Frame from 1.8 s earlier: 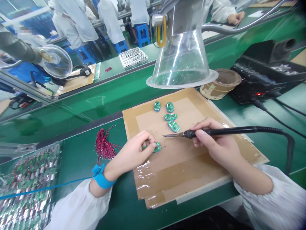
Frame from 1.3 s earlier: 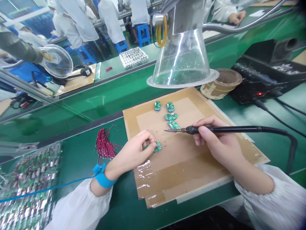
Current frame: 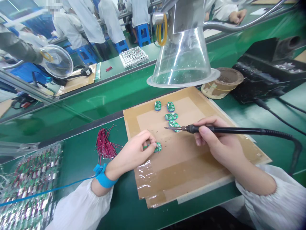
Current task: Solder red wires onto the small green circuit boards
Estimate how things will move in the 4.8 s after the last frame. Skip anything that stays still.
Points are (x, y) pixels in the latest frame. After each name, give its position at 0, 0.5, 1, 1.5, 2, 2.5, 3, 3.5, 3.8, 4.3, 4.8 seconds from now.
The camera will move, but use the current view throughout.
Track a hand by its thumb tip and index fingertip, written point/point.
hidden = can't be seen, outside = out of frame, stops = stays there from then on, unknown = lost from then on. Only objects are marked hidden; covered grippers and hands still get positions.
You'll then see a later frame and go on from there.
black soldering iron: (207, 129) (210, 130) (210, 135) (207, 140) (204, 142) (204, 143) (207, 138) (206, 130) (202, 131) (198, 135) (194, 139)
small green circuit board: (156, 148) (156, 147) (156, 147) (155, 147) (155, 147) (155, 147) (155, 147) (155, 147) (154, 150) (67, 95) (27, 123)
small green circuit board: (175, 127) (175, 127) (175, 127) (175, 127) (175, 127) (175, 127) (175, 127) (175, 127) (175, 127) (174, 126) (177, 135)
left hand: (154, 145)/(155, 147) (154, 145)/(155, 147) (155, 145)/(155, 147) (156, 146)/(156, 149) (156, 149)/(155, 150) (156, 148)/(154, 150) (157, 148)/(154, 150) (156, 149)/(155, 150) (155, 157)/(156, 153) (85, 116)/(74, 98) (111, 131)/(107, 133)
right hand: (199, 127)/(197, 126) (196, 129)/(201, 120) (198, 132)/(199, 135) (194, 139)/(194, 139) (189, 143)/(190, 142) (188, 144)/(189, 142) (194, 137)/(194, 137) (193, 130)/(188, 126) (186, 131)/(183, 123) (186, 132)/(178, 131) (182, 135)/(177, 134)

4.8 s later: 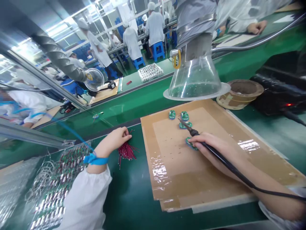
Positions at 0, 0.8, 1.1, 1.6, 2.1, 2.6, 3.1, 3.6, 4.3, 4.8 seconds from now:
black soldering iron: (208, 147) (204, 148) (204, 151) (200, 154) (211, 150) (223, 145) (223, 154) (222, 155) (219, 155) (219, 154)
small green circuit board: (191, 142) (189, 147) (185, 148) (184, 148) (180, 150) stops
short red wire: hidden (163, 141) (176, 147) (176, 147) (174, 150) stops
left hand: (130, 134)/(127, 136) (163, 146)/(165, 139) (177, 150)/(177, 153) (176, 150)/(176, 156) (174, 152)/(174, 155) (173, 156)/(173, 160) stops
right hand: (196, 143)/(191, 142) (190, 151)/(188, 142) (191, 154)/(185, 144) (191, 156)/(182, 147) (195, 152)/(191, 142) (211, 143)/(212, 142) (210, 152)/(210, 153) (206, 153)/(207, 154) stops

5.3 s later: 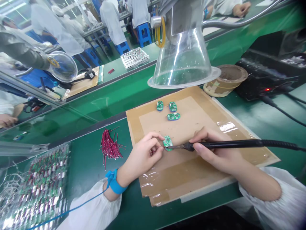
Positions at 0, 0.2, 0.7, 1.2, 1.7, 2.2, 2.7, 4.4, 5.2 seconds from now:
black soldering iron: (207, 145) (210, 144) (211, 144) (220, 139) (210, 144) (207, 145) (207, 146) (275, 103) (249, 109)
short red wire: (162, 144) (162, 145) (163, 145) (162, 144) (162, 144) (162, 144) (162, 144) (160, 141) (159, 150)
left hand: (162, 149)/(161, 154) (162, 149)/(161, 153) (162, 148)/(161, 153) (162, 148)/(159, 152) (162, 147)/(160, 152) (162, 147)/(159, 153) (161, 147)/(159, 152) (162, 145)/(158, 151) (99, 132)/(102, 131)
right hand: (193, 144)/(194, 145) (196, 142)/(196, 144) (197, 141)/(198, 143) (210, 133)/(211, 138) (197, 141)/(197, 143) (193, 144)/(194, 145) (193, 144)/(194, 144) (264, 91)/(258, 84) (241, 109)/(233, 97)

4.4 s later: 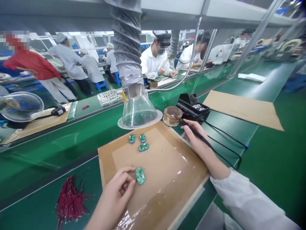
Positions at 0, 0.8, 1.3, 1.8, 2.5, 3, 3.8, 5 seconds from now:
black soldering iron: (195, 132) (184, 137) (165, 161) (145, 187) (146, 185) (137, 193) (141, 192) (167, 177)
small green circuit board: (140, 175) (140, 175) (140, 186) (141, 198) (123, 205) (120, 207) (121, 205) (121, 196)
short red wire: (133, 176) (133, 188) (133, 188) (133, 188) hidden hidden hidden (122, 174)
left hand: (134, 181)/(132, 190) (58, 183)/(63, 180) outside outside (121, 193)/(121, 193) (122, 198)/(123, 197) (121, 194)/(121, 196) (124, 196)/(123, 201)
right hand: (188, 125)/(186, 120) (179, 137)/(175, 129) unknown

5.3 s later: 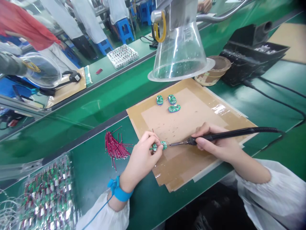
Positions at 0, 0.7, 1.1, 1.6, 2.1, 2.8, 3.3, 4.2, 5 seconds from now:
right hand: (195, 140)/(195, 138) (191, 143)/(192, 141) (197, 137)/(197, 137) (192, 142)/(192, 139) (193, 140)/(193, 138) (195, 136)/(194, 135) (194, 137)/(194, 136) (194, 138)/(194, 137) (198, 133)/(196, 132)

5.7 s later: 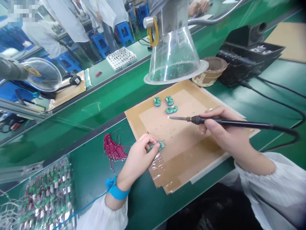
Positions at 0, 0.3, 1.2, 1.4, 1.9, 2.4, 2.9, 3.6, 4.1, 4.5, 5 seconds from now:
black soldering iron: (214, 121) (203, 127) (197, 131) (198, 131) (197, 132) (200, 128) (202, 126) (204, 113) (190, 120) (181, 124) (178, 137)
small green circuit board: (158, 146) (158, 144) (156, 144) (157, 144) (158, 144) (159, 145) (160, 147) (66, 107) stops
small green circuit board: (172, 110) (172, 110) (172, 110) (172, 110) (172, 110) (172, 110) (172, 110) (172, 110) (172, 110) (167, 119) (168, 139)
short red wire: hidden hidden hidden hidden hidden hidden hidden hidden (115, 132) (146, 133) (159, 134)
left hand: (158, 145)/(158, 147) (158, 145)/(158, 147) (158, 146)/(157, 148) (158, 146)/(157, 149) (159, 146)/(157, 148) (159, 146)/(157, 148) (159, 150)/(158, 149) (107, 142)/(104, 141) (116, 135)/(115, 138) (148, 135)/(147, 138) (161, 136)/(160, 139)
right hand: (203, 121)/(202, 118) (192, 124)/(191, 129) (185, 131)/(186, 134) (186, 132)/(186, 134) (184, 133)/(187, 135) (188, 128)/(189, 132) (190, 124)/(191, 129) (193, 115)/(187, 113) unknown

